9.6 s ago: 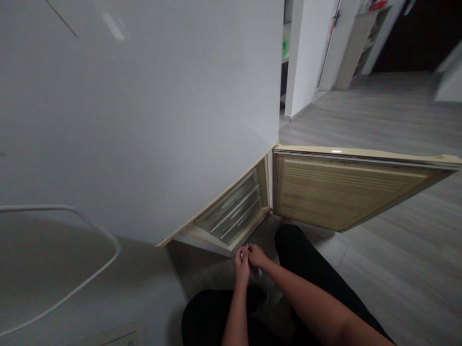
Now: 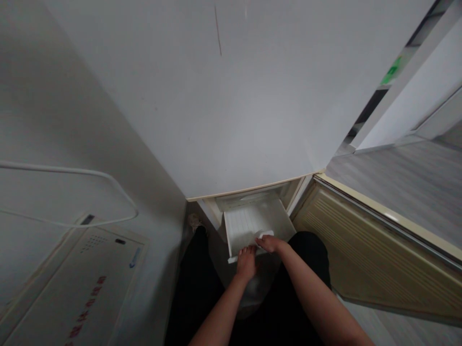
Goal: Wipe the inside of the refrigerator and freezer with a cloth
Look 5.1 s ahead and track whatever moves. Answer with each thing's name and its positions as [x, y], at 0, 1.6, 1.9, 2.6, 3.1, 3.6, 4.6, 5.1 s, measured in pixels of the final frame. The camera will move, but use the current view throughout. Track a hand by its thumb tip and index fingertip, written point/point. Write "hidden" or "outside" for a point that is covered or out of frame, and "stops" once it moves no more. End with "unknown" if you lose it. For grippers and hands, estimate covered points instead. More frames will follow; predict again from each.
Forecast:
white cloth: [264, 237] hidden [241, 221] [250, 220] [257, 219] [241, 227] [243, 224] [252, 222]
left hand: [260, 264]/[259, 252] [249, 261]/[246, 253] [249, 260]/[246, 254] [251, 263]/[246, 254] [251, 264]/[246, 254] [250, 263]/[246, 253] [251, 262]/[246, 246] [251, 262]/[246, 247]

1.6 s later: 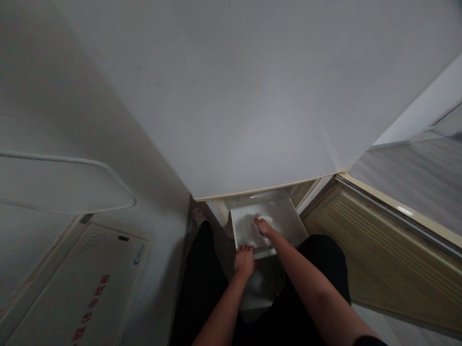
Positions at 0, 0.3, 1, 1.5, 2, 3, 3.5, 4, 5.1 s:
white cloth: hidden [247, 219] [257, 218] [264, 218] [247, 225] [250, 222] [259, 220] [254, 217] hidden

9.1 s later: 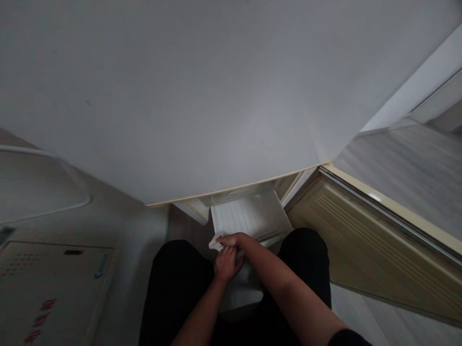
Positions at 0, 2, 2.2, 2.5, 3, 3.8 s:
white cloth: hidden hidden hidden hidden [229, 221] [248, 208]
left hand: [241, 256]/[239, 249] [237, 252]/[237, 256] [238, 251]/[237, 248] [237, 250]/[235, 244] [233, 251]/[228, 240] [234, 251]/[232, 251]

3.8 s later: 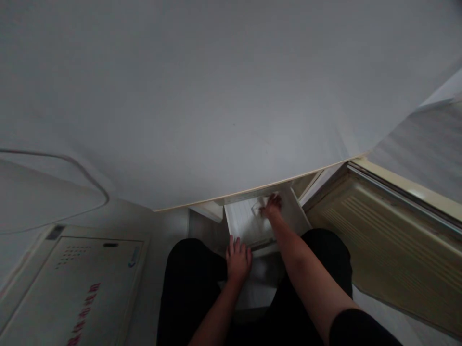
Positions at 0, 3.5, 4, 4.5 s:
white cloth: [263, 205] hidden hidden [251, 239]
left hand: [248, 249]/[246, 248] [253, 258]/[244, 239] [251, 258]/[239, 235] [252, 255]/[237, 235]
right hand: [262, 208]/[274, 194] [271, 244]/[272, 245] [233, 253]/[235, 257] [254, 238]/[255, 237]

